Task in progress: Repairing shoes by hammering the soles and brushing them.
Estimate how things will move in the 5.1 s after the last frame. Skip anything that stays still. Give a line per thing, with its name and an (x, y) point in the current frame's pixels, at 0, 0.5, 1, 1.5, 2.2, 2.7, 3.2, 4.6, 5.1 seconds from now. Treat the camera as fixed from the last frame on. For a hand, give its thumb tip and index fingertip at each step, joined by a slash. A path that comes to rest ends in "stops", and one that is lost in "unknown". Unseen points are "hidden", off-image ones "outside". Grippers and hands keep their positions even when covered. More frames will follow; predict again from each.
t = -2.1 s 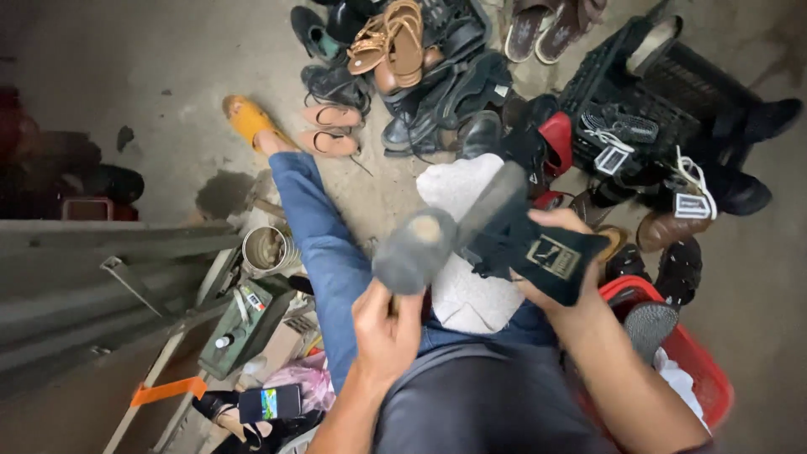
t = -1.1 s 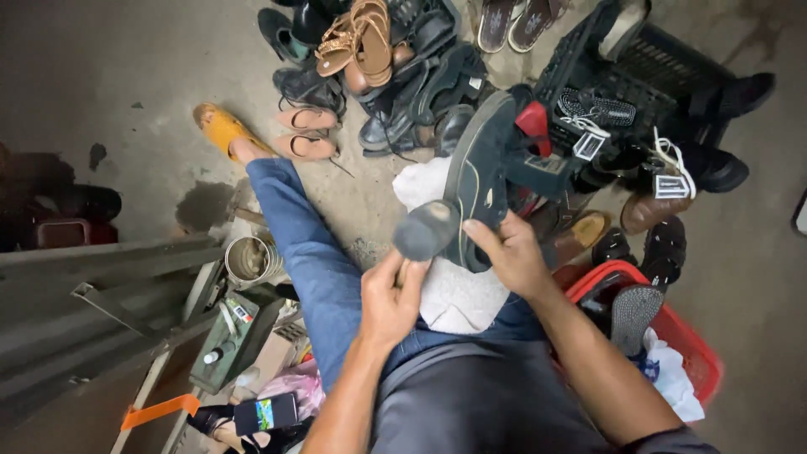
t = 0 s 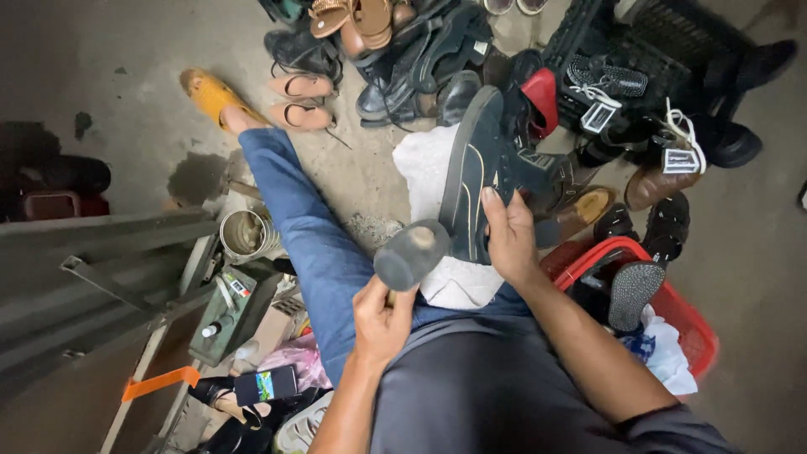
black Puma sneaker: (492, 174) (491, 174) (479, 186) (498, 183) (496, 178) (487, 171) (478, 180) (474, 219) (479, 213)
rubber mallet: (411, 257) (391, 249) (408, 249) (426, 285) (437, 261) (427, 213) (425, 205) (385, 206) (395, 223)
left hand: (416, 278)/(410, 298) (392, 281)/(390, 295) (414, 281)/(414, 279) (430, 316)/(431, 307) (441, 280)/(444, 278) (434, 243)/(436, 238) (433, 236)/(434, 230) (394, 242)/(397, 244) (399, 247)/(404, 258)
right hand: (487, 194)/(479, 210) (489, 196)/(481, 188) (475, 215)/(466, 213) (486, 220)/(479, 215) (495, 197)/(481, 206) (486, 200)/(473, 209) (476, 202)/(469, 207) (471, 271)/(468, 242) (475, 267)/(475, 236)

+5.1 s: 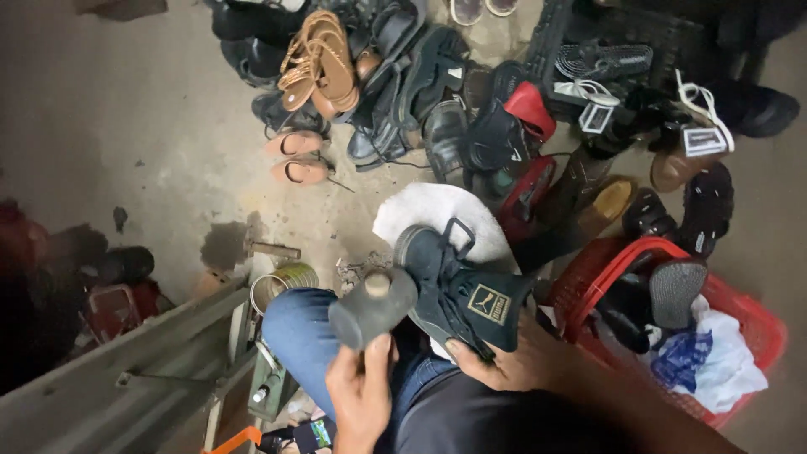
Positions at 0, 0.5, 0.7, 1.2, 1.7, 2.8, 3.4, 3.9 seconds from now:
black Puma sneaker: (454, 288) (439, 224) (436, 228) (414, 235) (422, 233) (450, 228) (457, 258) (462, 260)
rubber mallet: (372, 309) (380, 267) (375, 268) (362, 330) (366, 340) (381, 264) (395, 309) (378, 279)
left hand: (378, 336)/(387, 342) (393, 297)/(397, 302) (389, 300)/(392, 309) (375, 353)/(386, 354) (380, 365)/(389, 362) (396, 294)/(389, 330) (402, 334)/(404, 332) (391, 302)/(388, 335)
right hand: (457, 345)/(451, 316) (431, 249)/(436, 264) (421, 244)/(428, 261) (413, 271)/(408, 262) (422, 277)/(421, 264) (437, 246)/(442, 259) (453, 294)/(456, 287) (450, 299)/(468, 289)

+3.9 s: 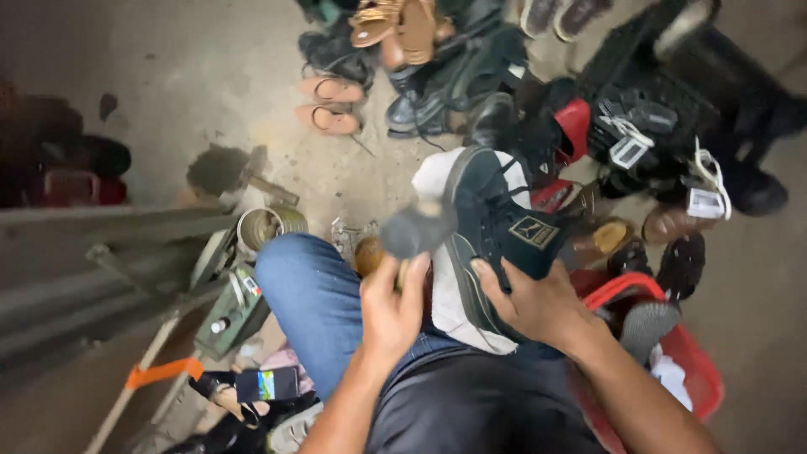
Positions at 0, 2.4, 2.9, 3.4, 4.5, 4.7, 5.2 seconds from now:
black Puma sneaker: (494, 235) hidden (559, 247) (503, 254) (464, 250) (462, 228) (463, 234)
yellow shoe brush: hidden (329, 279) (343, 290) (254, 305) (412, 237) (453, 265) (466, 275)
left hand: (426, 258)/(413, 292) (354, 277)/(348, 296) (359, 303)/(361, 308) (273, 328)/(276, 318) (415, 265)/(389, 231) (446, 296)/(435, 249) (456, 307)/(448, 259)

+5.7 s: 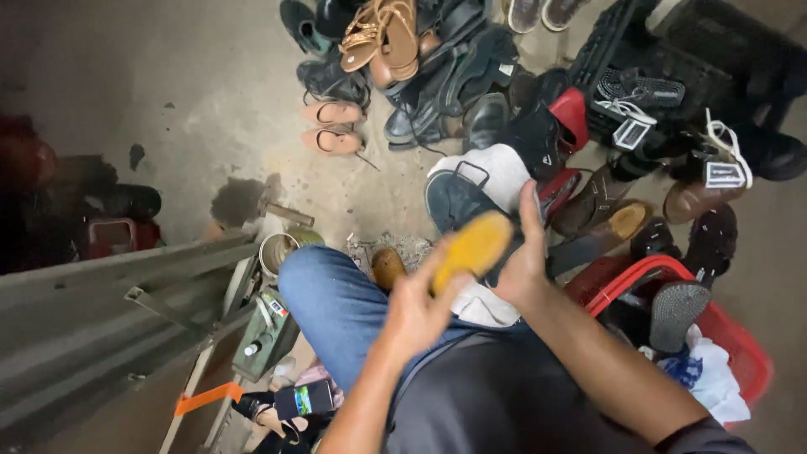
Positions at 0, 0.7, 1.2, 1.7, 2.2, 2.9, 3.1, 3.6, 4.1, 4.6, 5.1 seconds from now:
black Puma sneaker: (469, 214) (480, 228) (479, 236) (485, 246) (477, 239) (500, 250) (502, 245) (500, 246) (500, 248) (493, 235) (505, 263)
yellow shoe brush: (472, 250) (428, 214) (435, 213) (436, 225) (421, 227) (403, 229) (408, 239) (439, 256) (406, 249) (457, 264) (497, 283)
left hand: (470, 272)/(452, 235) (436, 240)/(401, 211) (434, 240)/(406, 212) (436, 255)/(417, 224) (428, 251)/(400, 223) (406, 249)/(386, 220) (416, 263)/(387, 228) (442, 284)/(417, 244) (411, 272)/(386, 234) (453, 294)/(433, 249) (492, 311)/(478, 265)
right hand: (532, 185)/(497, 186) (543, 180)/(470, 182) (525, 192)/(475, 191) (511, 214)/(450, 225) (488, 209)/(475, 216) (445, 275)/(459, 267) (518, 221)/(483, 204) (496, 231)/(465, 218) (488, 238)/(467, 281) (506, 234)/(493, 214) (539, 218)/(475, 220)

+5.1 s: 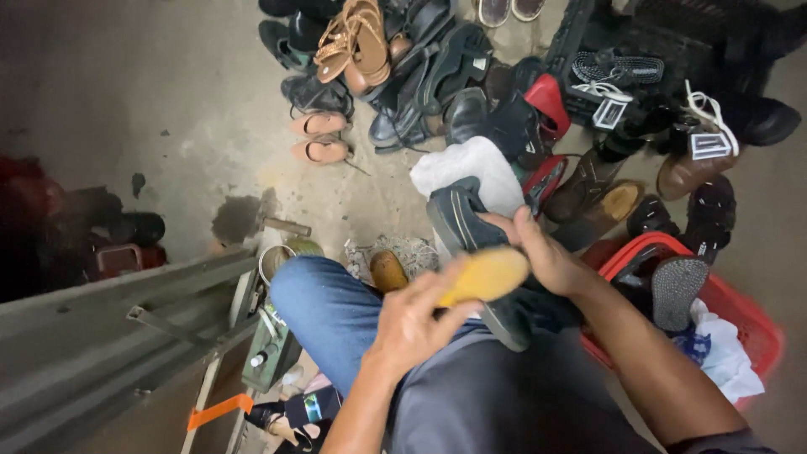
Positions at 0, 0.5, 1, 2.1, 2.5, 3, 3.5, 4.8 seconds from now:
black Puma sneaker: (489, 257) (484, 264) (494, 266) (493, 273) (496, 275) (497, 281) (502, 288) (541, 234)
yellow shoe brush: (484, 277) (419, 234) (457, 261) (452, 251) (458, 248) (424, 236) (454, 261) (446, 230)
left hand: (482, 306)/(464, 261) (426, 256)/(400, 227) (461, 281)/(437, 249) (444, 267)/(419, 230) (459, 274)/(435, 231) (428, 257)/(404, 225) (459, 282)/(436, 241) (452, 253)/(427, 224)
right hand: (516, 210)/(458, 218) (509, 218)/(468, 213) (516, 225)/(479, 217) (488, 255)/(472, 228) (481, 261)/(470, 231) (483, 281)/(477, 240) (474, 275)/(477, 216) (494, 255)/(503, 250)

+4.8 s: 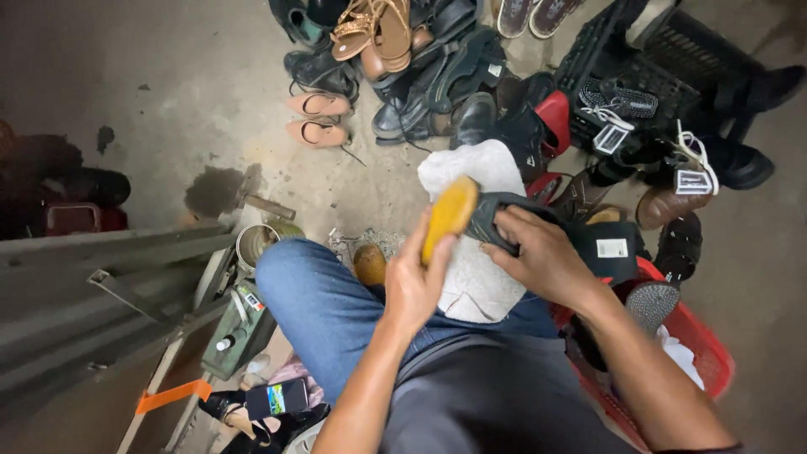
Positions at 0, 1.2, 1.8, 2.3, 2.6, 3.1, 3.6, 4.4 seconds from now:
yellow shoe brush: (449, 218) (444, 224) (437, 230) (447, 239) (443, 239) (427, 235) (444, 245) (436, 246)
left hand: (454, 243)/(429, 211) (449, 245)/(431, 215) (438, 251)/(424, 220) (452, 259)/(430, 222) (447, 258)/(428, 223) (431, 257)/(411, 225) (452, 269)/(425, 228) (444, 271)/(416, 230)
right hand: (491, 249)/(500, 244) (478, 246)/(499, 247) (471, 246)/(496, 251) (472, 245)/(497, 252) (467, 247)/(497, 247) (461, 264)/(484, 269) (463, 255)/(486, 253) (461, 253)/(486, 254)

